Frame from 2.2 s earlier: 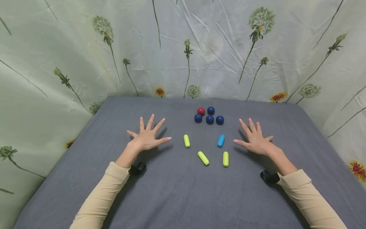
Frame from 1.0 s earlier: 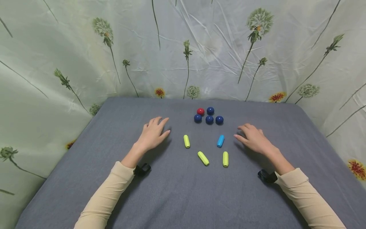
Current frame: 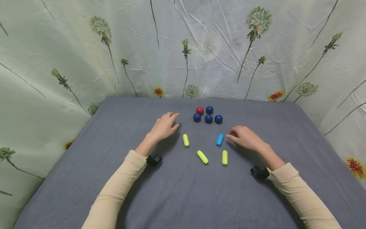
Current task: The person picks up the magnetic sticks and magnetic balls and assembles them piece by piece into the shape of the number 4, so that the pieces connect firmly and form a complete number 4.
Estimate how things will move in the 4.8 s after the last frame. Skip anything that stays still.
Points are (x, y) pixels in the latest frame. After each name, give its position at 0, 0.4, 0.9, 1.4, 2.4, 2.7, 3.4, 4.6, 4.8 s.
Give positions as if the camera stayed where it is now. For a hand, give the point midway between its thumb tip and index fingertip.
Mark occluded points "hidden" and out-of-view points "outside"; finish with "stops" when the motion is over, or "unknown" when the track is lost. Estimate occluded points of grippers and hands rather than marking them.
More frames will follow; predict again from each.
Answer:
dark blue magnetic ball: (197, 118) (197, 118) (197, 118) (197, 118) (195, 121) (195, 124) (195, 130) stops
light blue magnetic stick: (220, 139) (220, 139) (220, 139) (220, 139) (217, 135) (215, 132) (210, 129) (204, 129) (203, 129)
left hand: (177, 120) (183, 119) (189, 116) (194, 116) (196, 122) (196, 126) (197, 129) stops
right hand: (227, 137) (225, 139) (225, 140) (221, 141) (218, 138) (214, 134) (209, 129) (205, 128) (204, 128)

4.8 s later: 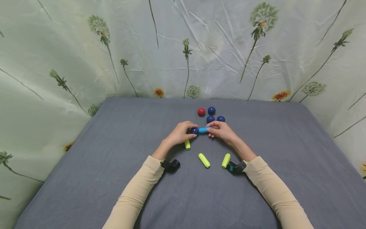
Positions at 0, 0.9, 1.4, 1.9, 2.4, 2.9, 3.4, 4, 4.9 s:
dark blue magnetic ball: (194, 132) (190, 131) (189, 130) (189, 130) (189, 130) (189, 130) (189, 130) (186, 130) (184, 129)
light blue magnetic stick: (205, 130) (201, 130) (200, 129) (200, 129) (200, 128) (199, 128) (199, 128) (197, 129) (195, 130)
dark blue magnetic ball: (210, 119) (210, 119) (210, 119) (211, 121) (211, 121) (210, 124) (210, 128) (209, 129) (206, 130)
left hand: (196, 132) (192, 130) (191, 130) (191, 130) (191, 130) (191, 129) (190, 129) (188, 129) (186, 129)
right hand: (206, 129) (208, 129) (213, 123) (211, 120) (208, 120) (208, 125) (208, 128) (207, 130) (203, 132)

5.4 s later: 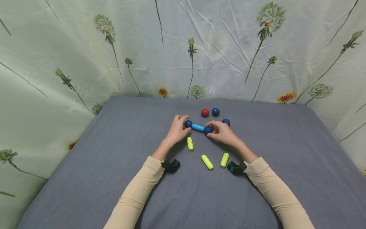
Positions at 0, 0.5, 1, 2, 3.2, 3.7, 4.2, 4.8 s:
dark blue magnetic ball: (188, 124) (191, 123) (193, 119) stops
dark blue magnetic ball: (208, 130) (208, 131) (206, 134) (200, 136) (198, 134) stops
yellow magnetic stick: (190, 144) (190, 144) (190, 144) (190, 144) (190, 144) (194, 145) (196, 147) (199, 147)
left hand: (188, 123) (192, 123) (197, 127) (197, 128) stops
right hand: (205, 131) (205, 131) (204, 134) (201, 137) (188, 150) (193, 153) (197, 148) (200, 149)

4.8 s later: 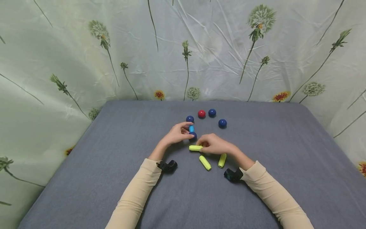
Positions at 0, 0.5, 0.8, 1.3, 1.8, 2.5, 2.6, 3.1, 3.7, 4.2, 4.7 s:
yellow magnetic stick: (196, 148) (200, 141) (201, 140) (203, 135) stops
right hand: (197, 150) (200, 144) (201, 142) (202, 137) (203, 134) (202, 135) (202, 135) (201, 135) stops

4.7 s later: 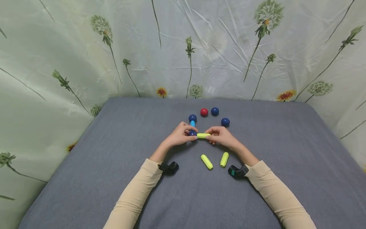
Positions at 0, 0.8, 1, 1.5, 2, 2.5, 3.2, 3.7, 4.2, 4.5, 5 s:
dark blue magnetic ball: (225, 122) (225, 122) (225, 122) (225, 122) (225, 122) (226, 123) (226, 122) (225, 123) (225, 123) (223, 124) (219, 129)
right hand: (203, 137) (205, 134) (207, 132) (216, 126) (223, 119) (226, 119) (225, 121) (224, 122) (223, 122) (221, 123) (216, 128)

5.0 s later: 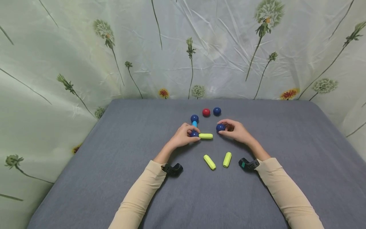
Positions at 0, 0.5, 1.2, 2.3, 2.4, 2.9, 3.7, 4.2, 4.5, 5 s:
dark blue magnetic ball: (221, 128) (218, 133) (217, 135) stops
right hand: (218, 128) (216, 134) (215, 137) (214, 136) (214, 136) (214, 136) (218, 131) (222, 132) (225, 134) (221, 140)

